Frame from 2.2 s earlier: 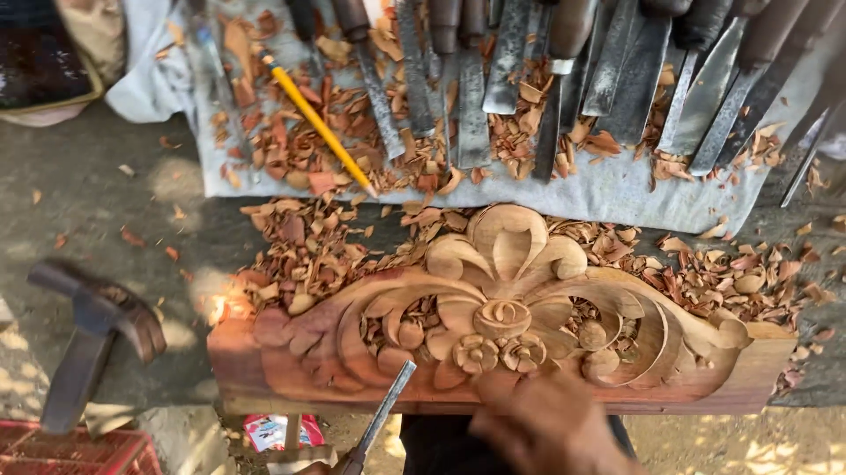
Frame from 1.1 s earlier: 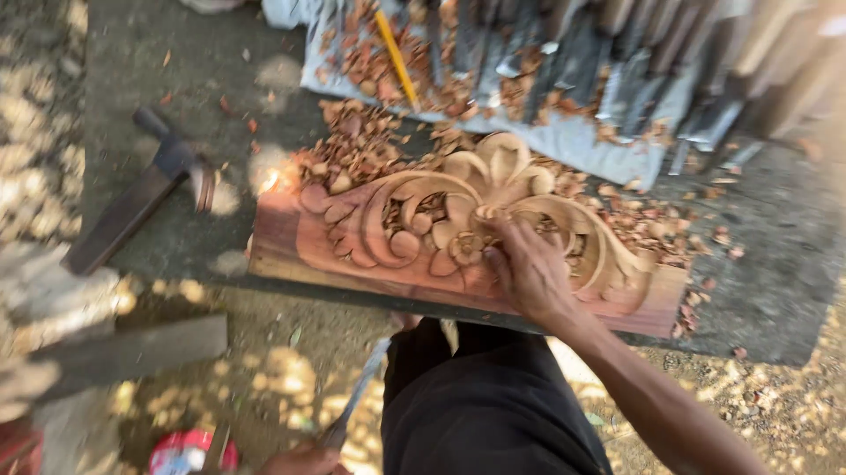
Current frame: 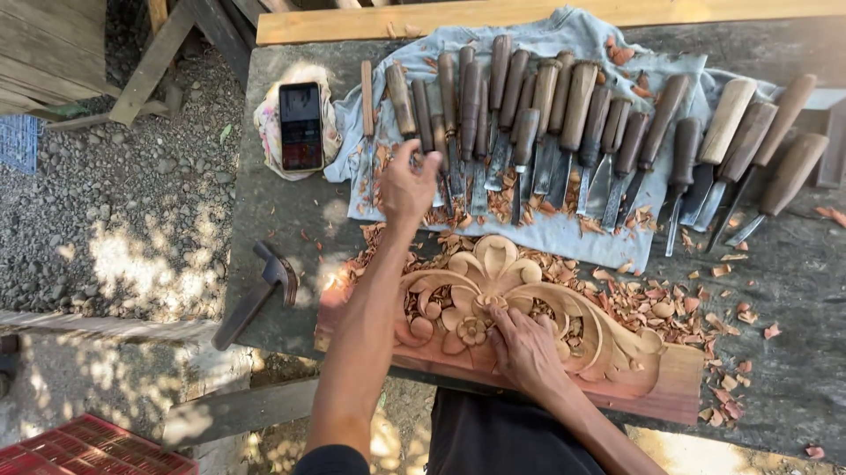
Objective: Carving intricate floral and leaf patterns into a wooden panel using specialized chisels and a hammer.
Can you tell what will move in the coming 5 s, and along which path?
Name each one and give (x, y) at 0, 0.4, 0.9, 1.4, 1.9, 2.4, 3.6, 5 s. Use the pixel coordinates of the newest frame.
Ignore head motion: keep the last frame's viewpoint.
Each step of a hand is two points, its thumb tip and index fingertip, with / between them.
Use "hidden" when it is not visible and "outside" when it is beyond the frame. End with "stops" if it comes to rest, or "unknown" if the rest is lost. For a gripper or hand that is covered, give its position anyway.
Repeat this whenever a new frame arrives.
long thin chisel with light tan handle: (369, 132) (369, 132) (369, 132) (377, 75) (407, 100) stops
long gouge with reddish-brown handle: (757, 161) (757, 161) (757, 161) (757, 161) (778, 155) (739, 180) (415, 359) (527, 381)
left hand: (435, 155)/(419, 150) (353, 167)/(352, 166) (373, 160)/(369, 163) (369, 136)/(365, 139) (393, 310)/(375, 277) (397, 300)/(380, 268) (382, 383)/(393, 372) (502, 313)/(506, 298)
right hand: (492, 331)/(489, 306) (493, 324)/(493, 305) (495, 312)/(493, 294) (619, 258)/(623, 248) (742, 209)/(766, 199) (759, 223)/(752, 227) (413, 347)/(436, 346) (510, 390)/(529, 388)

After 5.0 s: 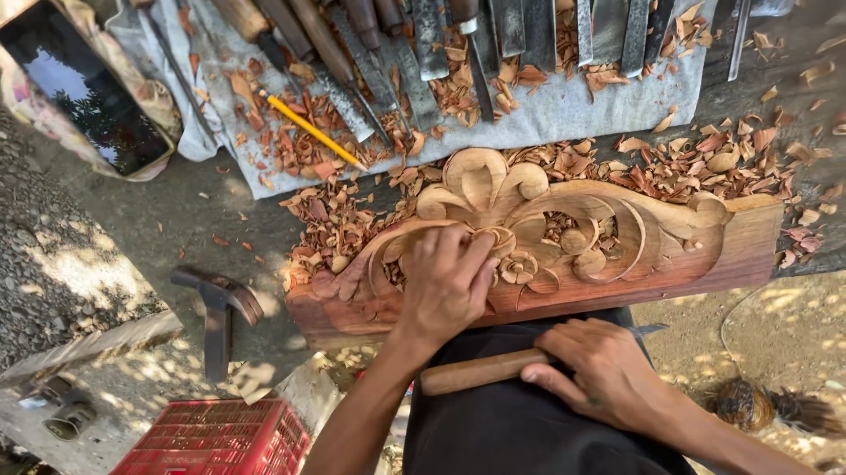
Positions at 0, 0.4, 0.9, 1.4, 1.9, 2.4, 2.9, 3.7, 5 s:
claw hammer with dark wooden handle: (218, 310) (218, 310) (218, 310) (218, 310) (218, 310) (219, 309) (210, 303) (467, 350) (416, 303)
long gouge with reddish-brown handle: (542, 359) (550, 358) (550, 351) outside (657, 53) stops
narrow gouge with dark turned handle: (739, 37) (739, 37) (739, 37) (739, 37) (739, 37) (760, 111) (585, 249) hidden hidden
left hand: (487, 267)/(486, 244) (490, 256)/(479, 218) (483, 260)/(481, 226) (494, 271)/(499, 229) (471, 276)/(465, 263) (239, 320)/(203, 317) (219, 316)/(203, 297) (505, 368)/(518, 321) (445, 306)/(449, 269)
right hand: (525, 379)/(545, 354) (533, 370)/(551, 350) (535, 357)/(551, 345) (827, 65)/outside (722, 40)/(750, 9) (730, 127)/(732, 116) (514, 241)/(520, 235) (531, 246)/(537, 242) (545, 278)/(544, 273)

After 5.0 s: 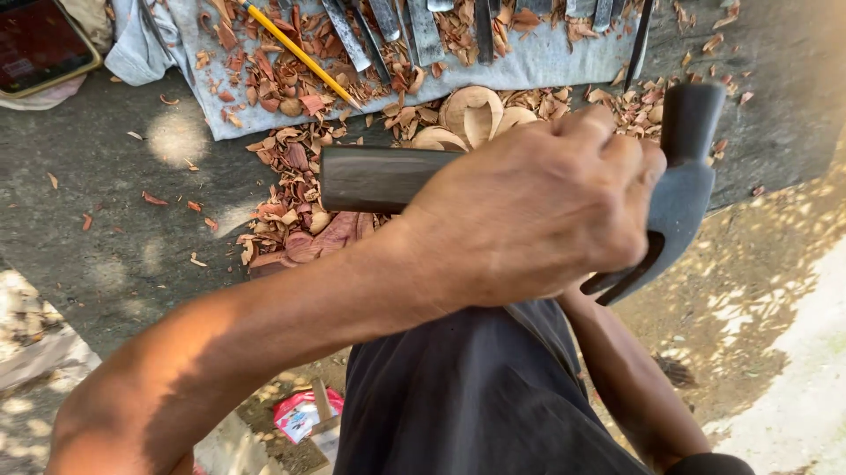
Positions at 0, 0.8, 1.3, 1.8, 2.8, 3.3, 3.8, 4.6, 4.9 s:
claw hammer with dark wooden handle: (595, 191) (151, 317) (154, 334) (112, 345) (511, 201) (197, 241) (208, 245) (220, 234) (201, 244)
slim gouge with olive-brown handle: (368, 37) (368, 37) (368, 37) (368, 37) (368, 37) (368, 37) (368, 37) outside (644, 31)
narrow gouge with dark turned handle: hidden (463, 247) (485, 232) (494, 221) (523, 224) outside (650, 56) stops
left hand: (615, 196)/(618, 154) (203, 435)/(102, 355) (230, 384)/(106, 276) (166, 448)/(99, 371) (495, 212)/(454, 148) (212, 258)/(164, 225) (226, 261)/(178, 232) (228, 241)/(185, 226) (215, 254)/(172, 246)
right hand: (572, 216)/(564, 214) (446, 298)/(433, 246) (469, 269)/(457, 232) (488, 245)/(467, 223) (514, 223)/(490, 222) outside (494, 40)/(492, 35) (432, 58)/(443, 28) (551, 102)/(557, 109)

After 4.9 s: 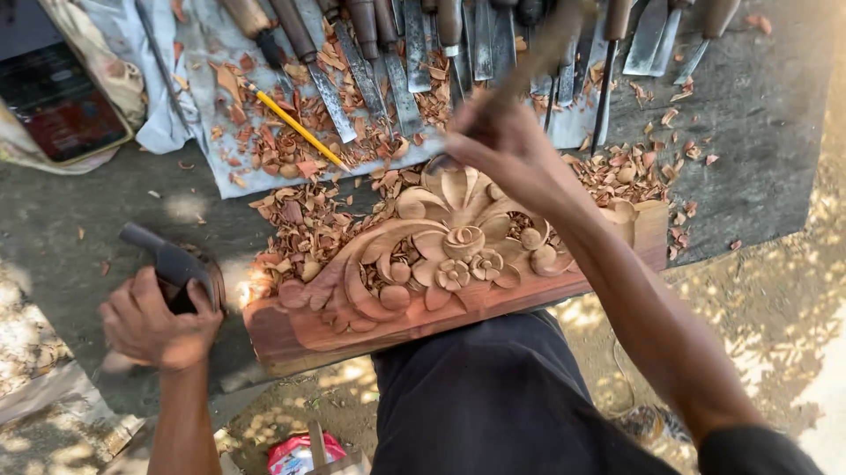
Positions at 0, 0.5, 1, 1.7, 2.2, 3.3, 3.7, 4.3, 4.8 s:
claw hammer with dark wooden handle: (176, 274) (288, 255) (563, 195) (579, 195) (533, 200) (528, 172) (526, 150) (525, 151) (557, 184)
slim gouge with olive-brown handle: (516, 82) (558, 223) hidden hidden hidden hidden hidden hidden (484, 235)
left hand: (190, 283)/(155, 277) (307, 272)/(283, 217) (530, 192)/(623, 163) (616, 221)/(621, 209) (602, 247)/(568, 249) (602, 205)/(602, 204) (576, 181)/(571, 167) (566, 178)/(587, 154) (615, 230)/(606, 229)
right hand: (447, 143)/(459, 148) (518, 230)/(523, 233) (514, 270)/(541, 245) (532, 319)/(551, 300) (526, 329)/(546, 311) (514, 346)/(534, 329) (508, 348)/(529, 332) (498, 346)/(520, 331) (515, 331)/(546, 314)

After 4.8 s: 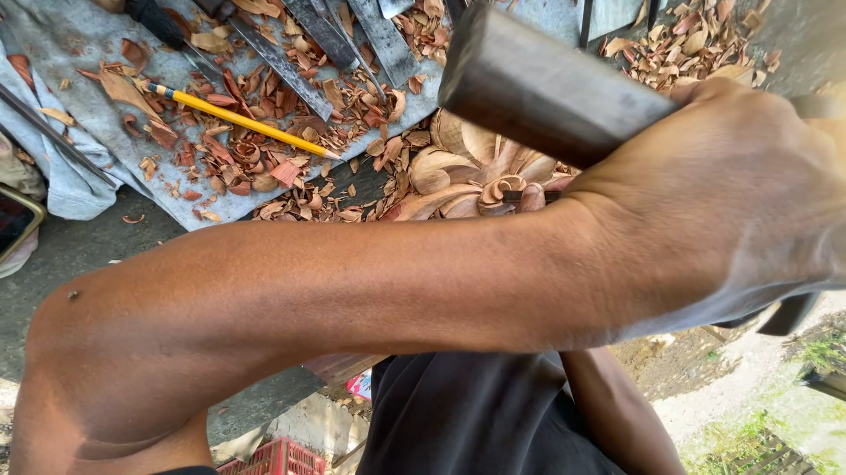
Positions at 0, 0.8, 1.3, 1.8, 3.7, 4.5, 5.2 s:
claw hammer with dark wooden handle: (648, 139) (392, 210) (288, 403) (329, 445) (421, 351) (283, 336) (384, 390)
slim gouge with olive-brown handle: (516, 197) (622, 172) (485, 259) (512, 260) (528, 217) (533, 287) (521, 247)
left hand: (760, 198)/(744, 198) (426, 248)/(414, 137) (344, 377)/(251, 337) (338, 461)/(364, 425) (467, 344)/(428, 315) (330, 275)/(328, 289) (379, 406)/(340, 388)
right hand: (572, 294)/(605, 268) (628, 202)/(595, 177) (487, 307)/(487, 266) (523, 299)/(505, 259) (533, 255)/(515, 213) (532, 318)/(521, 268) (531, 282)/(517, 247)

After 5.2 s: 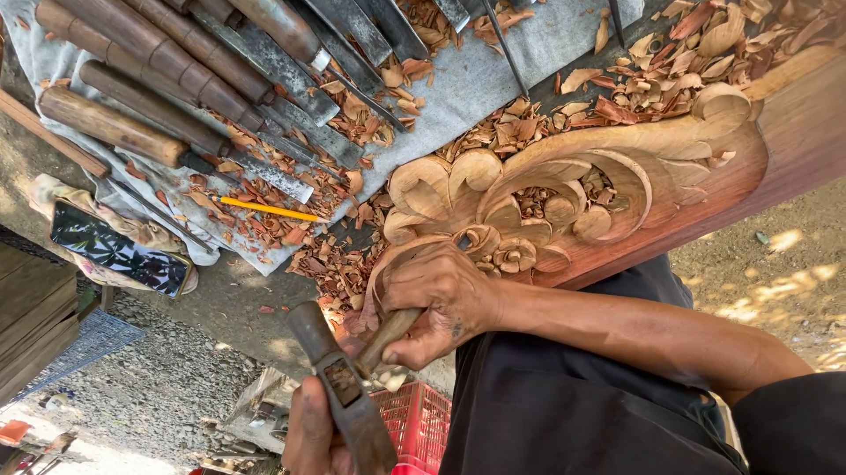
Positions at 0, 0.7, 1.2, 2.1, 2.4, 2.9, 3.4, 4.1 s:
claw hammer with dark wooden handle: (344, 389) (287, 335) (294, 327) (289, 304) stops
slim gouge with olive-brown handle: (403, 317) (524, 328) (532, 314) (446, 333) (444, 334) (417, 307) (431, 327) (413, 325)
left hand: (294, 414)/(299, 389) (290, 341)/(252, 329) (303, 333)/(271, 323) (458, 379)/(448, 290) (456, 357)/(448, 287) (416, 335)/(431, 265) (428, 370)/(451, 295) (392, 365)/(439, 297)
right hand: (394, 353)/(403, 316) (489, 363)/(500, 306) (501, 334)/(507, 255) (432, 329)/(461, 328) (433, 322)/(458, 325) (416, 300)/(441, 308) (427, 324)/(456, 325) (408, 329)/(428, 323)

